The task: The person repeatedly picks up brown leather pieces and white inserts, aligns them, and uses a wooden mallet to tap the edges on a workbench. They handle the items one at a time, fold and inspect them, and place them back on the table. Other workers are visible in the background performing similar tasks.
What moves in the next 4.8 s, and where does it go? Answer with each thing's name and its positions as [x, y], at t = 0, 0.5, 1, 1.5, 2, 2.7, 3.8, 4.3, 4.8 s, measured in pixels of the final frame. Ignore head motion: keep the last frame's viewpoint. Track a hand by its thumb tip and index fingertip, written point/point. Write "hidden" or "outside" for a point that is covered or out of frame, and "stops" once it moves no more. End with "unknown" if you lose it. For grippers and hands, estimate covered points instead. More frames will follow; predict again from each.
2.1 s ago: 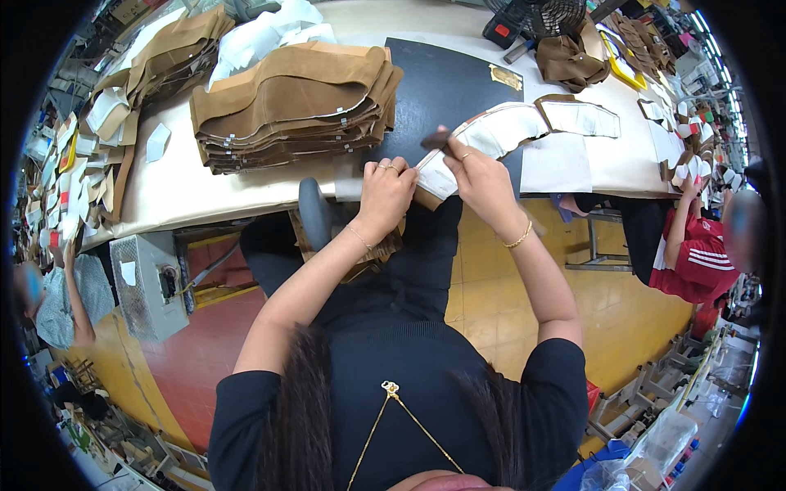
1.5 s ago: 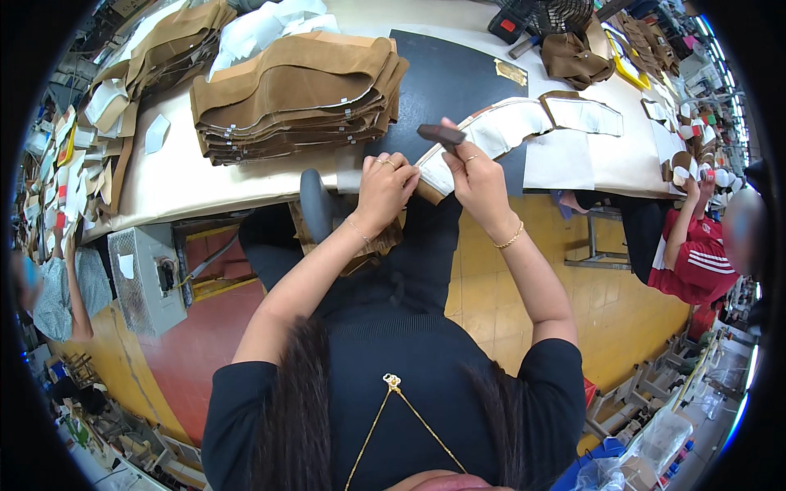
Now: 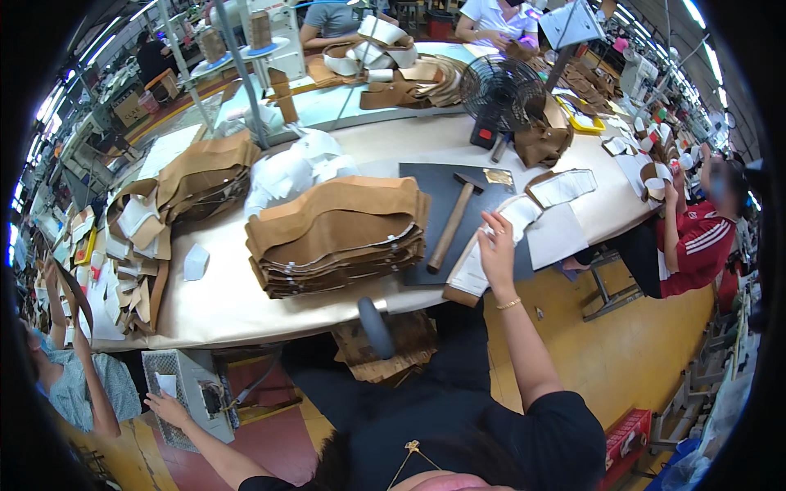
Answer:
brown leather shoe upper with white lining: [489, 242] [489, 242] [489, 242] [489, 242] [489, 242] [519, 227] [473, 253] stops
white heel insert: [167, 384] [160, 380] [267, 304] [461, 296] [555, 296] [560, 290] [490, 293] stops
left hand: [157, 388]/[143, 391] [157, 374]/[152, 375] [249, 313]/[278, 263] [431, 301]/[456, 263] [496, 240]/[508, 245] [486, 191]/[491, 192] [461, 274]/[479, 282] [486, 288]/[486, 285] [479, 291]/[479, 284]
right hand: [478, 232]/[482, 212] [469, 234]/[465, 222] [430, 267]/[433, 243] [452, 289]/[444, 288] [569, 282]/[574, 286] [573, 279]/[572, 274] [497, 286]/[507, 290] stops

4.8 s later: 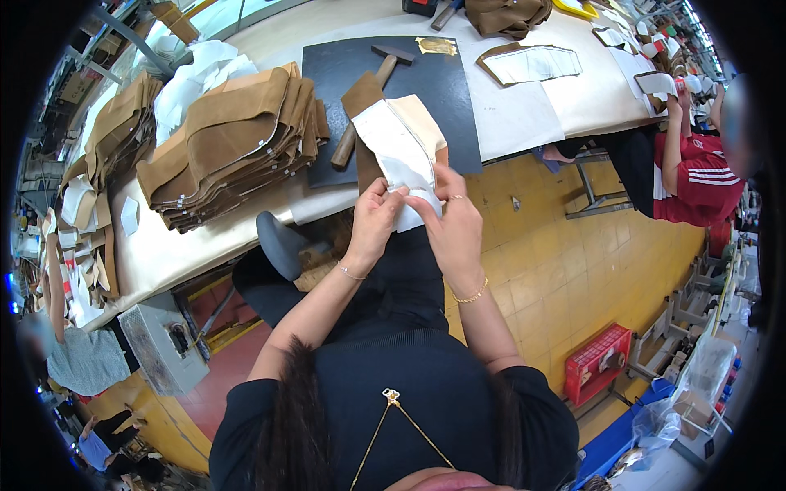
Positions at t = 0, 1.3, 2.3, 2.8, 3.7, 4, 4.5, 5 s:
brown leather shoe upper with white lining: [395, 141] [403, 153] [397, 196] [407, 210] [308, 226] [230, 217] [283, 231] [292, 231]
white heel insert: [413, 194] [408, 200] [386, 227] [390, 237] [304, 217] hidden hidden hidden
left hand: [403, 189]/[406, 180] [407, 191]/[404, 176] [393, 226]/[390, 224] [394, 236]/[380, 231] [251, 232]/[261, 210] [224, 273]/[218, 247] [270, 264]/[253, 231] [286, 264]/[258, 233]
right hand: [424, 190]/[436, 184] [430, 188]/[430, 194] [351, 181]/[367, 188] [385, 215]/[397, 196] [350, 200]/[355, 151] [299, 228]/[280, 219] [326, 227]/[280, 210] [333, 231]/[289, 212]

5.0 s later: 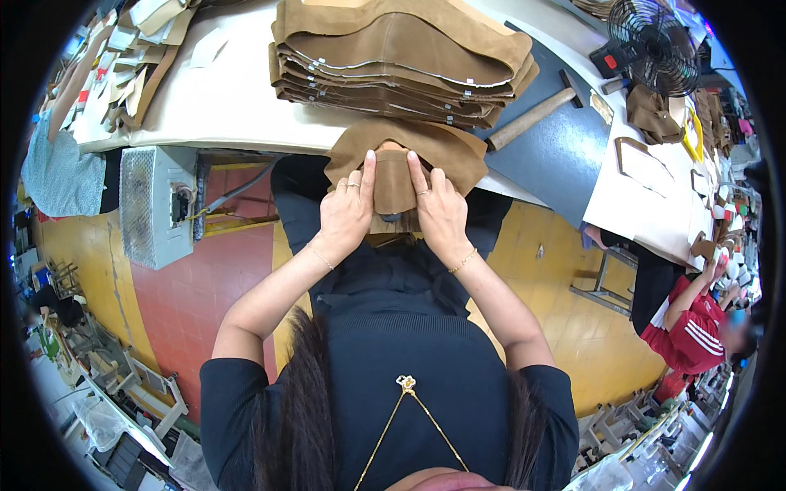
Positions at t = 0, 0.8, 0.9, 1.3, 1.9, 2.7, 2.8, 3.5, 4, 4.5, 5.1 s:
wooden-handled hammer: [536, 115] [536, 115] [533, 120] [564, 144] [471, 178] [462, 195] [452, 208] [458, 227] [458, 236] [458, 232] [479, 182]
left hand: [362, 194]/[365, 150] [404, 204]/[364, 174] [405, 202]/[366, 171] [405, 191]/[368, 161] [410, 192]/[371, 161] [413, 195]/[374, 159] [413, 197]/[375, 162] [416, 202]/[373, 169] stops
right hand: [429, 192]/[411, 151] [532, 118]/[526, 113] [549, 108]/[548, 103] [557, 140]/[567, 119] [459, 174]/[445, 139] [439, 199]/[427, 162] [438, 205]/[421, 169] [438, 227]/[423, 197] [442, 234]/[414, 220] [440, 231]/[419, 216] [447, 190]/[449, 154]

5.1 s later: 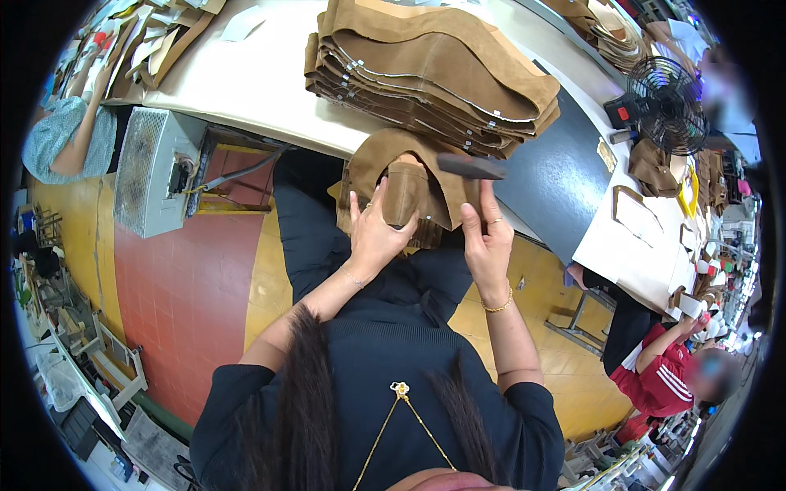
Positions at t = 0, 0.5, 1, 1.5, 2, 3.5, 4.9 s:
wooden-handled hammer: [484, 209] [472, 199] [466, 236] [452, 259] [451, 254] [559, 230] [559, 230]
white heel insert: [243, 26] [243, 26] [243, 26] [243, 26] [243, 26] [243, 26] [136, 135]
left hand: [416, 218]/[385, 180] [418, 216]/[383, 178] [420, 217]/[384, 177] [416, 214]/[386, 178] [414, 217]/[385, 179] [264, 103]/[268, 110] [138, 133]/[124, 148]
right hand: [453, 211]/[462, 177] [453, 201]/[415, 158] [450, 236]/[415, 205] [438, 255]/[412, 240] [430, 238]/[437, 216] [421, 256]/[415, 253] [450, 235]/[448, 235]

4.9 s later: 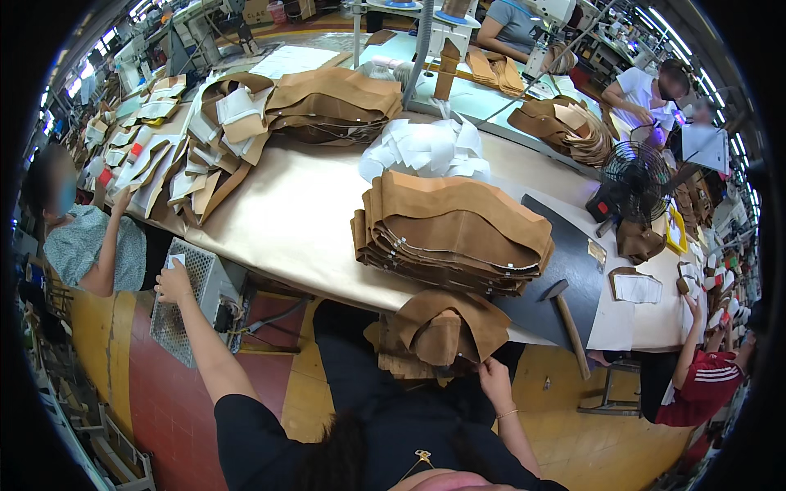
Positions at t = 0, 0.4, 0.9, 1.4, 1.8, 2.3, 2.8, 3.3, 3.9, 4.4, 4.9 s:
wooden-handled hammer: [570, 327] [570, 327] [570, 327] [570, 327] [570, 327] [570, 327] [570, 327] [570, 327] [606, 345] [625, 367] [602, 335]
brown leather shoe upper with white lining: [442, 331] [437, 331] [449, 325] [427, 324] [455, 197] [478, 216] [469, 213] stops
brown leather shoe upper with white lining: [636, 286] [636, 286] [636, 286] [636, 286] [636, 286] [636, 286] [638, 289] [594, 296] [589, 302] [576, 317] [552, 316]
left hand: [177, 260]/[162, 270] [270, 277]/[267, 281] [382, 312]/[394, 325] [362, 327]/[373, 324] [312, 165]/[310, 158] [437, 200]/[446, 164] [455, 236]/[456, 208] [558, 315]/[578, 295] [528, 313]/[552, 304] [547, 332]/[546, 310] [578, 300]/[577, 292]
right hand: [481, 360]/[478, 361] [499, 335]/[477, 332] [506, 329]/[493, 325] [480, 337]/[471, 343] [576, 229]/[558, 219] [567, 249]/[555, 246] [609, 287]/[615, 286] [551, 321]/[562, 310] [591, 346]/[597, 338] [626, 360]/[628, 344] [599, 324]/[606, 310]

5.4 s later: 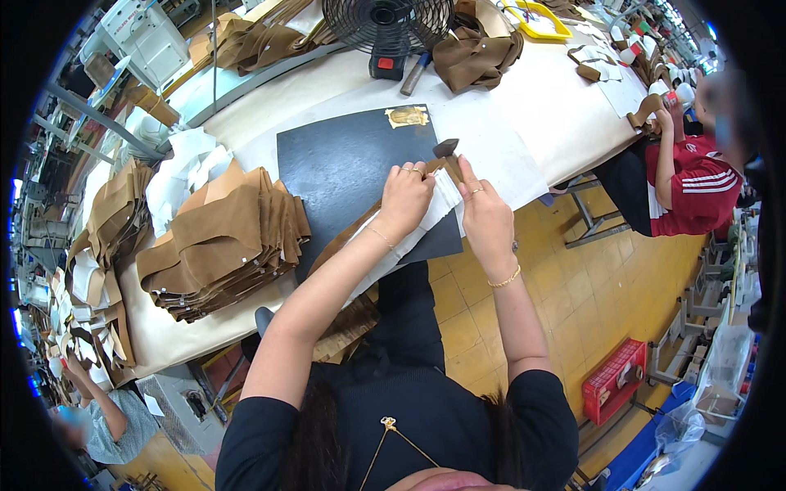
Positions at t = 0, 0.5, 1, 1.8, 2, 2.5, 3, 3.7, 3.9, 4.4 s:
wooden-handled hammer: [470, 196] [474, 204] [463, 201] [446, 215] [443, 224] [441, 218] [436, 220] [428, 230] [432, 244] [450, 219]
brown leather shoe upper with white lining: [393, 227] [393, 230] [389, 233] [389, 239] [388, 240] [386, 241] [384, 244] [382, 248] [384, 246] [392, 230]
left hand: [431, 183]/[427, 185] [422, 192]/[420, 185] [414, 200]/[411, 193] [399, 211]/[398, 207] [396, 210]/[396, 207] [394, 216]/[392, 214] [389, 223]/[385, 215] [379, 231]/[381, 225] [378, 227]/[380, 224] [390, 209]/[388, 202]
right hand: [461, 188]/[459, 161] [462, 192]/[458, 165] [452, 199]/[446, 172] [435, 216]/[428, 188] [433, 220]/[426, 194] [431, 215]/[423, 186] [427, 222]/[418, 194] [420, 228]/[411, 198] [421, 234]/[410, 206] [437, 208]/[430, 183]

